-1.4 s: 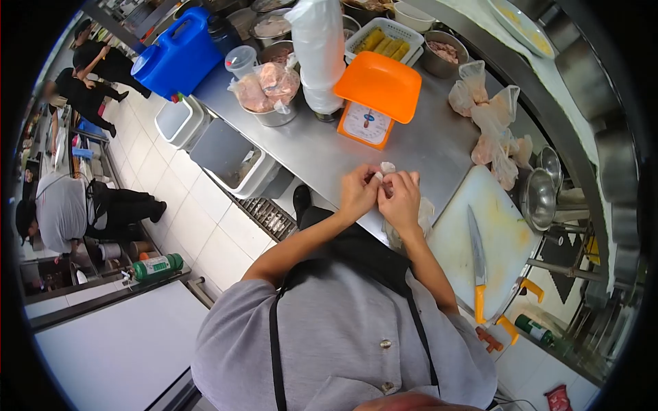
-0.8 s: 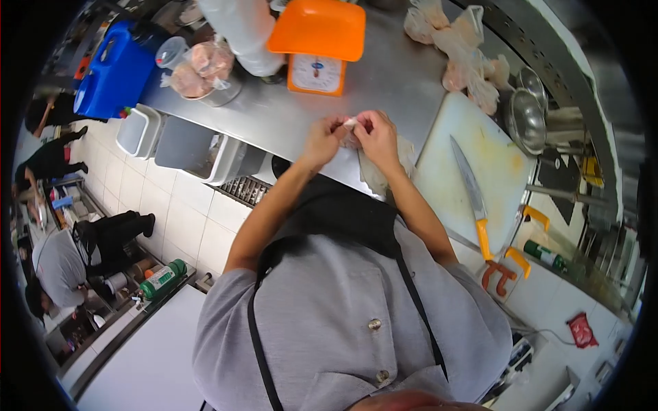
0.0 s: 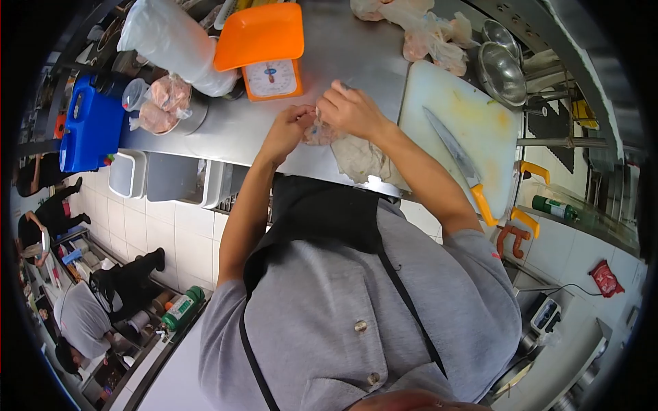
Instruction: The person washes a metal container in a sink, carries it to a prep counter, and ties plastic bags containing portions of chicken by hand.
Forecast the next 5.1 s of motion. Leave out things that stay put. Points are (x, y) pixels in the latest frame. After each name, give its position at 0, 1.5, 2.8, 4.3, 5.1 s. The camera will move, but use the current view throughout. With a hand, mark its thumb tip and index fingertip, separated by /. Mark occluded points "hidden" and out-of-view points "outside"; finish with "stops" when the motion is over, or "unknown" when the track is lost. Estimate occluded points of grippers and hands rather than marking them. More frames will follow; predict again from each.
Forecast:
clear plastic bag of chicken: (321, 127) (330, 80) stops
clear plastic bag of chicken: hidden (304, 149) (301, 154) (293, 130) (310, 135)
left hand: (314, 116)/(318, 112) (315, 132)/(311, 124) (303, 141)/(307, 128) (300, 126)/(298, 119) (306, 130)/(308, 126)
right hand: (326, 113)/(329, 110) (303, 105)/(300, 102) (334, 136)/(334, 135) (308, 131)/(315, 124) (312, 131)/(309, 124)

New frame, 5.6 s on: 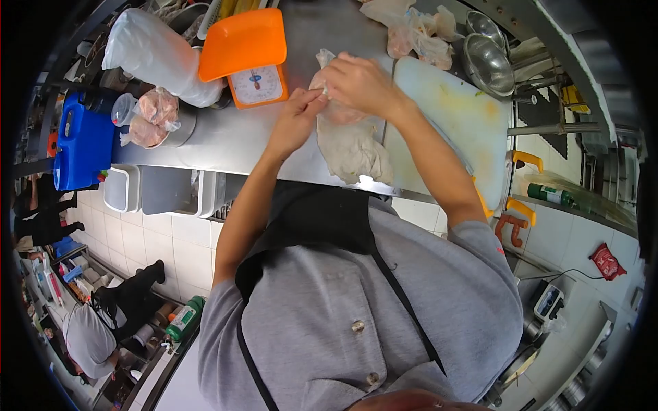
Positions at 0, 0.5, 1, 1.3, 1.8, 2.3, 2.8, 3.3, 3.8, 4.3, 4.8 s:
clear plastic bag of chicken: (342, 107) (362, 89) stops
clear plastic bag of chicken: (399, 41) (381, 32) (305, 107) (306, 122) (301, 137) (305, 124) (293, 130) (296, 131) (285, 133) (300, 146) (297, 149)
left hand: (321, 102)/(324, 94) (315, 108)/(306, 90) (331, 110)/(316, 85) (314, 139)/(305, 134) (298, 139)/(290, 131) (301, 133)/(294, 124) (292, 132)/(296, 121) (292, 131)/(296, 127) (279, 127)/(282, 126) (293, 132)/(297, 126) (295, 134)/(292, 122)
right hand: (334, 86)/(334, 77) (384, 6)/outside (294, 90)/(304, 80) (301, 81)/(313, 81) (288, 123)/(280, 108) (303, 76)/(296, 57) (323, 138)/(326, 135) (292, 125)/(289, 125) (289, 139)/(288, 130) (301, 130)/(305, 124) (304, 132)/(302, 125)

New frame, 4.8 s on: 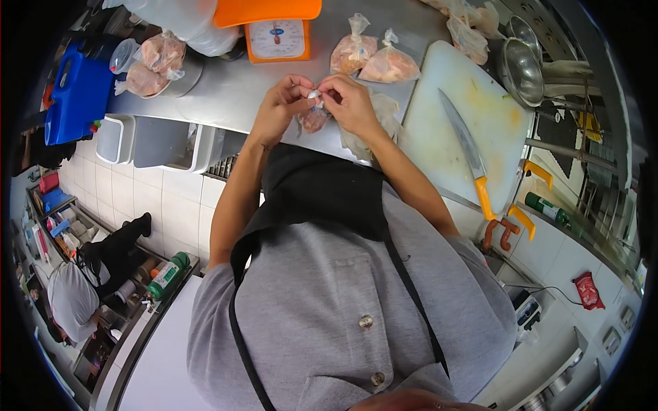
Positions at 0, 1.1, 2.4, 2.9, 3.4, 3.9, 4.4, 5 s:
clear plastic bag of chicken: (313, 115) (319, 77) stops
clear plastic bag of chicken: hidden outside (284, 125) (294, 120) (271, 65) (297, 88) (294, 103) (299, 117)
left hand: (314, 98)/(312, 84) (296, 84)/(285, 66) (283, 121)/(275, 108) (292, 122)/(286, 109) (266, 110)/(261, 95) (274, 93)/(271, 85) (286, 100)/(286, 95) (295, 114)/(290, 105)
right hand: (323, 97)/(323, 90) outside (303, 91)/(297, 88) (308, 95)/(301, 91) (310, 132)/(316, 151) (286, 87)/(281, 75) (293, 109)/(299, 105) (305, 110)/(306, 105)

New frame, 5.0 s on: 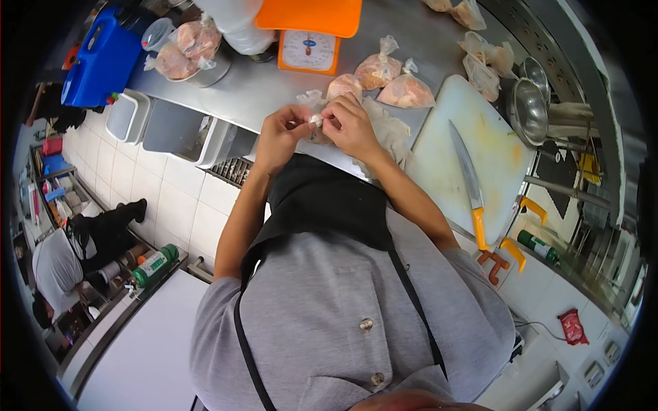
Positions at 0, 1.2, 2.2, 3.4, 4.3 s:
clear plastic bag of chicken: (318, 128) (390, 106) stops
clear plastic bag of chicken: (481, 78) (485, 75) (314, 113) (334, 110) (330, 93)
left hand: (316, 124)/(313, 115) (364, 89)/(361, 83) (313, 130)/(307, 118) (330, 124)/(329, 109) (306, 115)/(309, 102)
right hand: (326, 122)/(328, 117) (488, 65)/(496, 62) (322, 71)/(328, 79) (355, 63)/(359, 66) (340, 146)/(338, 156)

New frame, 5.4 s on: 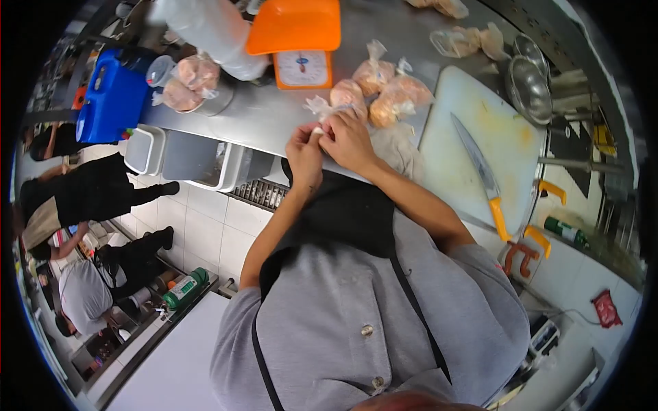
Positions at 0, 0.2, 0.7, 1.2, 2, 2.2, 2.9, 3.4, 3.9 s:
clear plastic bag of chicken: (325, 137) (331, 138) (336, 146) (340, 146) (329, 128) stops
clear plastic bag of chicken: (456, 42) (456, 42) (456, 42) (459, 40) (462, 37) (445, 54) (388, 163) stops
left hand: (318, 128)/(320, 124) (322, 128)/(323, 123) (326, 135)/(328, 132) (323, 129)/(328, 126) (286, 111)/(284, 113) (331, 113)/(324, 104) (382, 163)/(387, 147) (393, 162)/(390, 148) (385, 161)/(385, 149)
right hand: (324, 136)/(330, 130) (329, 130)/(336, 126) (333, 133)/(335, 127) (335, 140)/(337, 134) (453, 36)/(458, 35) (465, 29)/(460, 23) (409, 123)/(405, 121) (390, 115)/(390, 112) (420, 113)/(421, 109)

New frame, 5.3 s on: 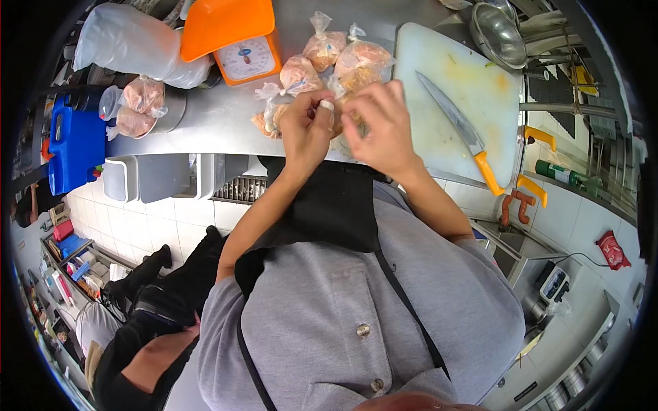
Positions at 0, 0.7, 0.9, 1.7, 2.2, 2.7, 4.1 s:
clear plastic bag of chicken: (333, 117) (341, 116) (341, 119) (339, 145) (340, 58) stops
clear plastic bag of chicken: hidden hidden hidden hidden outside (412, 7) (354, 109)
left hand: (328, 104)/(331, 97) (336, 105)/(338, 94) (333, 112)/(337, 102) (328, 113)/(334, 107) (303, 78)/(300, 66) (331, 84)/(313, 56) (346, 111)/(342, 103)
right hand: (346, 114)/(345, 104) (347, 106)/(355, 104) (347, 113)/(356, 110) (344, 121)/(342, 112) outside outside (365, 52)/(379, 58)

